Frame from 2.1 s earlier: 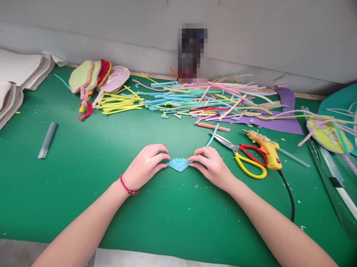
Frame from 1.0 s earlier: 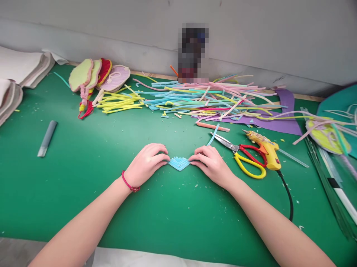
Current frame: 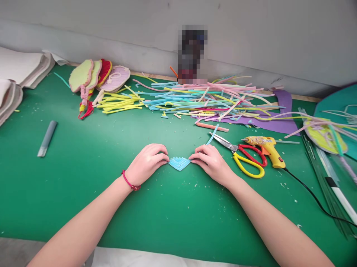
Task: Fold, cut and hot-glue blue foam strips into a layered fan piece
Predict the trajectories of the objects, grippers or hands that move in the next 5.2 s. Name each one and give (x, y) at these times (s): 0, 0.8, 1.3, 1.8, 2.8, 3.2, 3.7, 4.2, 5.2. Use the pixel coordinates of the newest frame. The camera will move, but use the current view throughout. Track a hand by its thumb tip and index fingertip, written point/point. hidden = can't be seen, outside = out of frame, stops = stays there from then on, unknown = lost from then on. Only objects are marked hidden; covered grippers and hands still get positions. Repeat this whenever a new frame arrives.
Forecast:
blue layered fan piece: (179, 163) (179, 163) (178, 163) (179, 164) (180, 163) (180, 163) (180, 163) (181, 163) (185, 150)
long light blue strip: (212, 138) (212, 138) (212, 138) (213, 138) (213, 138) (213, 137) (214, 137) (214, 141) (236, 143)
left hand: (167, 159)/(168, 162) (167, 159)/(167, 162) (169, 160)/(171, 161) (173, 163)/(174, 164) (172, 163)/(174, 162) (170, 161)/(172, 160) (166, 158)/(167, 160) (167, 158)/(167, 161) (185, 158)/(189, 156)
right hand: (193, 159)/(190, 159) (193, 161)/(189, 160) (191, 163)/(187, 162) (189, 165)/(186, 165) (191, 163)/(188, 161) (192, 161)/(188, 159) (194, 160)/(191, 158) (203, 156)/(199, 156) (222, 154)/(213, 153)

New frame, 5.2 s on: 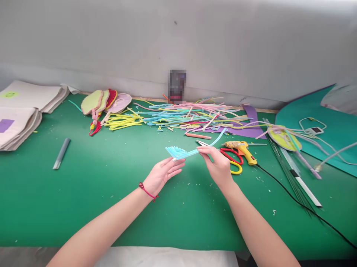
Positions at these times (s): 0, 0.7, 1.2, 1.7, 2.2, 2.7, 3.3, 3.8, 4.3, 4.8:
blue layered fan piece: (177, 153) (176, 158) (173, 159) (167, 153) (166, 153) (163, 150) (165, 138) (170, 135) (176, 141) (175, 142)
long light blue strip: (211, 145) (212, 145) (204, 151) (202, 138) (201, 138) (199, 135) (209, 121) (213, 125) (214, 139) (211, 139)
scissors with red and yellow handles: (228, 156) (228, 156) (228, 156) (228, 156) (219, 154) (218, 161) (214, 174) (209, 167) (206, 167) (205, 168)
left hand: (176, 157)/(181, 158) (185, 161)/(181, 161) (182, 162)/(178, 163) (175, 155)/(171, 155) (176, 154)/(171, 154) (172, 151)/(169, 151) (177, 139)/(172, 140) (182, 137)/(176, 138) (186, 145)/(182, 145) (184, 146)/(181, 144)
right hand: (203, 154)/(197, 153) (201, 157)/(195, 156) (211, 154)/(206, 147) (246, 155)/(248, 152) (227, 163)/(226, 154) unknown

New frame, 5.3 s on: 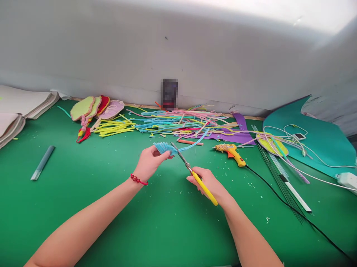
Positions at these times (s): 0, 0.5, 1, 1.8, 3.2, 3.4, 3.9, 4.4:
blue layered fan piece: (165, 148) (166, 148) (167, 150) (178, 165) (183, 175) (182, 175) (182, 176) (178, 173)
scissors with red and yellow handles: (195, 174) (199, 167) (212, 160) (215, 161) stops
left hand: (173, 152)/(171, 151) (173, 151)/(170, 151) (174, 153)/(170, 152) (184, 168)/(181, 167) (183, 169)/(182, 169) (182, 169)/(181, 171) (180, 169)/(179, 172) (177, 169)/(177, 170)
right hand: (184, 177)/(197, 181) (189, 170)/(203, 176) (216, 165)/(215, 160) (186, 170)/(185, 172) (184, 170)/(184, 172) (184, 170)/(184, 172) (183, 171)/(184, 173) (182, 170)/(180, 167)

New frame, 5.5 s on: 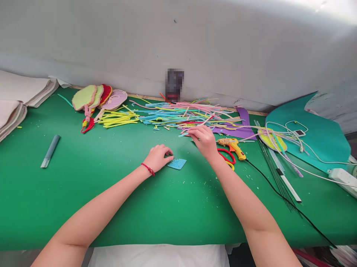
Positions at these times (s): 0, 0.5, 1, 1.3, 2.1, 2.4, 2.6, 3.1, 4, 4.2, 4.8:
long light blue strip: (189, 133) (199, 154) (191, 159) (189, 160) (184, 166) (182, 167) (181, 169) (187, 171) stops
left hand: (172, 157)/(172, 156) (167, 158)/(167, 158) (166, 162)/(167, 164) (165, 159)/(166, 164) (170, 162)/(170, 164) (171, 165)/(172, 166) (174, 170)/(173, 170) stops
right hand: (189, 133)/(186, 134) (199, 155)/(199, 157) (190, 160)/(189, 162) (188, 162)/(188, 163) (186, 168)/(181, 169) (188, 168)/(185, 170) (186, 169)/(184, 171) (200, 158)/(199, 160) unknown

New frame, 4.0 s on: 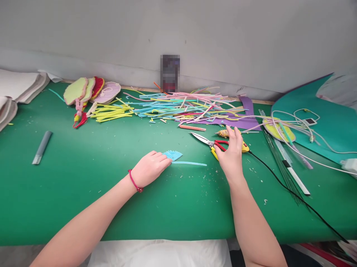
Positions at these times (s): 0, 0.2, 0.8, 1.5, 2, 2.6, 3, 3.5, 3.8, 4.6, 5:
long light blue strip: (184, 163) (184, 163) (184, 163) (184, 164) (182, 160) (177, 160) (176, 162) (176, 164) (176, 169) (175, 162) (175, 163)
left hand: (167, 162)/(168, 165) (167, 162)/(168, 165) (167, 162)/(168, 166) (167, 163)/(168, 166) (167, 160)/(166, 164) (169, 161)/(170, 161) (171, 163)/(171, 163) (171, 165)/(170, 167) (172, 169)/(172, 172) (153, 147)/(156, 146) (173, 166)/(174, 166)

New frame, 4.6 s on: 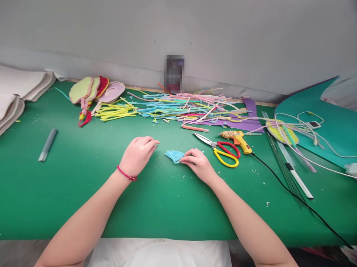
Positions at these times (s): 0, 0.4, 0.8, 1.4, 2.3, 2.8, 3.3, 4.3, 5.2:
left hand: (157, 147)/(160, 146) (176, 166)/(177, 166) (172, 161)/(172, 167) (177, 165)/(179, 159) (182, 180)/(176, 158) stops
right hand: (183, 160)/(180, 162) (183, 162)/(179, 164) (183, 161)/(180, 163) (183, 164)/(183, 167) (184, 165)/(184, 169) (184, 164)/(183, 166) (183, 163)/(182, 166) (182, 162)/(179, 164) (180, 160)/(178, 163)

